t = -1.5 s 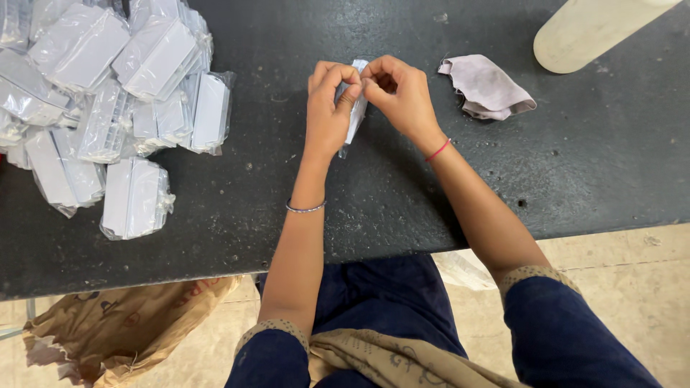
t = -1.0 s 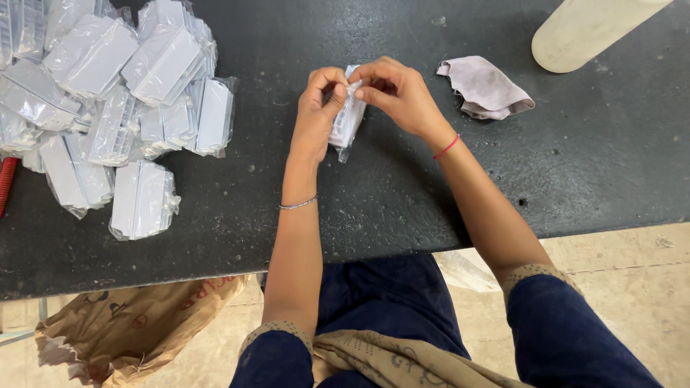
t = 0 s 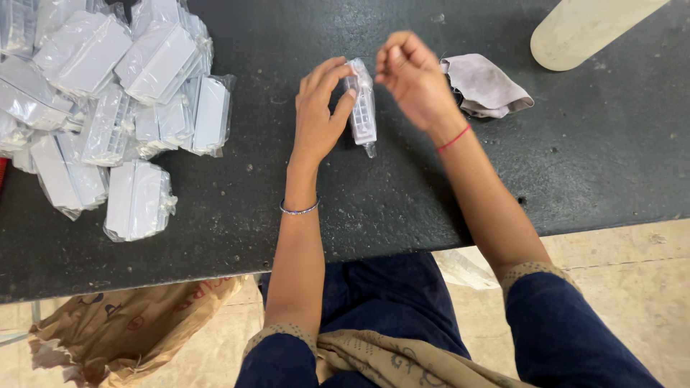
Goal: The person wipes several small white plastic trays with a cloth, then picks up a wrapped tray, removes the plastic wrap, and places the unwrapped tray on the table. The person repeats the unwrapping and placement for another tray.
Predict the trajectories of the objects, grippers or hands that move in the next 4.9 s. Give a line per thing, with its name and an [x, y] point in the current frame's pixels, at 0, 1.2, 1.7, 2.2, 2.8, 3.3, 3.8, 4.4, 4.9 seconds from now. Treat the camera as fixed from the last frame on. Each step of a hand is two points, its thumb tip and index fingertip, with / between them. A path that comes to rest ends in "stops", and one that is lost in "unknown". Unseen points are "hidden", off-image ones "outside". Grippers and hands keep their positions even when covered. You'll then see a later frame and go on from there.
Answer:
small white plastic tray: [361, 102] [315, 105] [332, 107] [340, 100] [344, 92] [339, 86] [341, 76] [348, 82] [353, 87]
small white plastic tray: [363, 110] [327, 103] [334, 114] [340, 112] [343, 105] [343, 102] [343, 91] [351, 95] [355, 101]
clear plastic wrap: [362, 106] [321, 102] [338, 104] [346, 105] [342, 97] [341, 92] [341, 83] [348, 85] [352, 78]
left hand: [352, 95]/[352, 71] [293, 75]/[287, 74] [314, 71]/[314, 72] [353, 97]/[329, 71] [329, 77]/[318, 65] [334, 92]/[328, 76] [300, 67]/[294, 67] [338, 76]/[331, 74] [326, 74]/[321, 71]
right hand: [391, 54]/[386, 54] [348, 106]/[360, 112] [354, 91]/[355, 76] [370, 86]/[378, 83] [349, 103]/[355, 79] [352, 88]/[355, 78] [383, 57]/[389, 58] [372, 77]/[374, 70] [368, 92]/[376, 42]

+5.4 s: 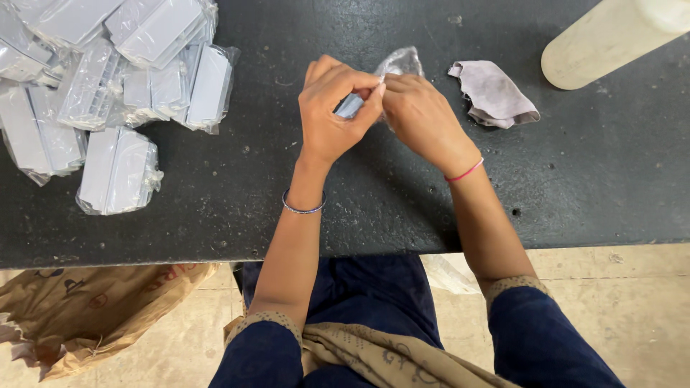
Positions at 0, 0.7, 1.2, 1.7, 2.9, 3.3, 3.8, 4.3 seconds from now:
small white plastic tray: [356, 102] [390, 61] [382, 73] [415, 38] [394, 71] stops
small white plastic tray: [357, 109] [359, 65] [333, 76] [292, 72] [348, 100] [400, 50] [430, 59] [421, 82]
clear plastic wrap: [388, 75] [390, 61] [361, 66] [322, 50] [370, 95] [301, 80] [332, 89] [331, 92]
left hand: [381, 86]/[377, 86] [369, 73]/[354, 47] [331, 53]/[327, 46] [265, 46]/[277, 49] [323, 51]/[331, 56] [236, 52]/[251, 61] [269, 53]/[281, 61] [286, 43]/[297, 50]
right hand: [380, 108]/[377, 99] [384, 73]/[388, 50] [387, 66]/[390, 50] [417, 49]/[440, 45] [354, 98]/[366, 80] [414, 43]/[428, 15] [427, 37]/[453, 15] [358, 114]/[351, 61]

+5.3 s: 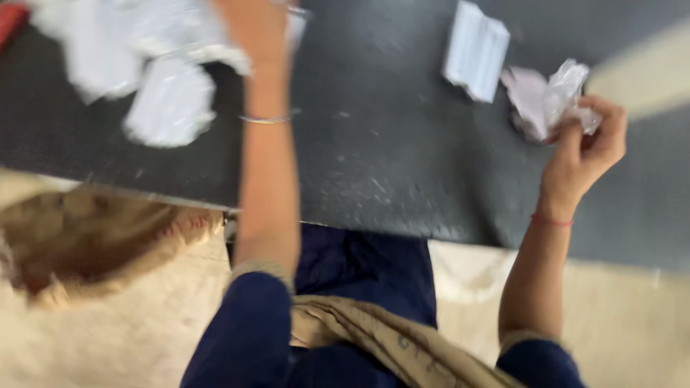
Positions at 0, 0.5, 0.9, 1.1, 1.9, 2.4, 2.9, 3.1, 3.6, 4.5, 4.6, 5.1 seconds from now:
clear plastic wrap: [568, 95] [545, 293] hidden hidden hidden hidden hidden hidden hidden hidden hidden hidden
wrapped pack of white trays: hidden hidden hidden [341, 40] [393, 52] [407, 79] [411, 87] stops
right hand: [579, 120]/[579, 112] [541, 301]/[545, 296] [459, 255]/[470, 238] [543, 279]/[547, 272] [404, 68]/[417, 44] [410, 85]/[418, 64] [423, 82]/[423, 70] [421, 83]/[421, 73] [416, 81]/[420, 74] [412, 91]/[415, 82] [412, 92]/[413, 82] [413, 76]/[417, 76]

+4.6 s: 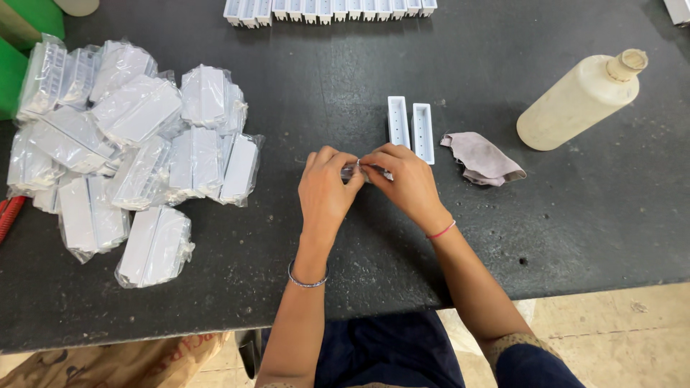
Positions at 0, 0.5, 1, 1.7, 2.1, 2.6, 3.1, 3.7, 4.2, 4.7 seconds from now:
wrapped pack of white trays: [360, 172] [360, 167] [366, 162] [370, 152] [368, 159] [367, 164] [366, 165] [361, 166] stops
left hand: [357, 169]/[354, 163] [354, 156]/[355, 150] [355, 151]/[358, 139] [365, 140]/[365, 131] [365, 147]/[364, 141] [361, 150]/[361, 149] [360, 154]/[359, 150] [353, 152]/[351, 149] stops
right hand: [365, 171]/[364, 163] [364, 156]/[367, 155] [374, 149]/[371, 142] [371, 136]/[380, 134] [371, 145]/[376, 143] [368, 159]/[370, 150] [367, 159]/[368, 152] [361, 161]/[362, 148] stops

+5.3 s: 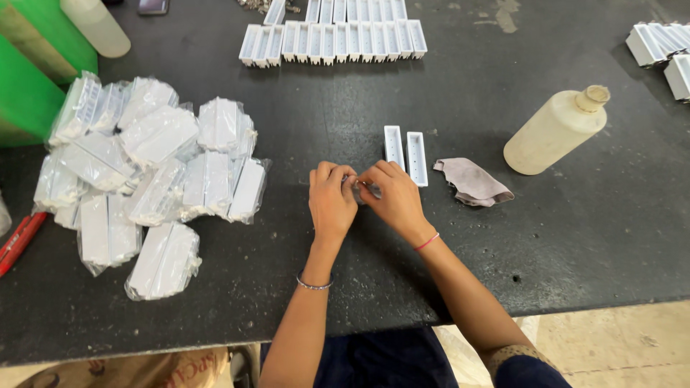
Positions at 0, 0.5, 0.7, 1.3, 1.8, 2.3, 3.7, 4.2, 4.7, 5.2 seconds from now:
wrapped pack of white trays: [360, 192] [358, 193] [357, 195] [356, 201] [353, 198] [351, 200] [351, 201] [344, 201] stops
left hand: [352, 177]/[352, 176] [347, 178]/[349, 176] [349, 177]/[349, 176] [347, 177]/[347, 178] [341, 171]/[342, 173] [344, 176]/[338, 173] [351, 175]/[341, 175] [344, 197]/[333, 185] [342, 195]/[336, 186] [337, 188]/[332, 178]
right hand: [360, 187]/[364, 181] [354, 187]/[361, 182] [355, 188]/[361, 183] [355, 193]/[357, 187] [346, 192]/[352, 182] [360, 182]/[354, 182] [360, 201]/[362, 191] [356, 200]/[353, 191] [357, 196]/[360, 192] [457, 163]/[447, 136]

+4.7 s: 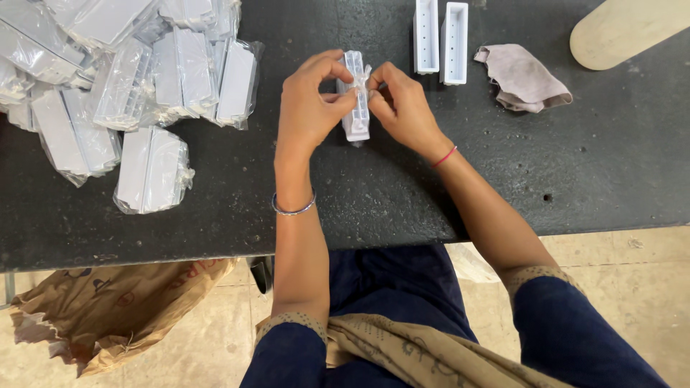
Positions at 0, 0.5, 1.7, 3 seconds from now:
wrapped pack of white trays: [355, 97] [352, 96] [353, 79] [345, 82]
left hand: [354, 91]/[346, 80] [348, 82]/[342, 69] [344, 68]/[341, 63] [357, 73]/[350, 59]
right hand: [372, 94]/[376, 87] [526, 47]/outside [364, 88]/[365, 80] [361, 78]/[363, 70]

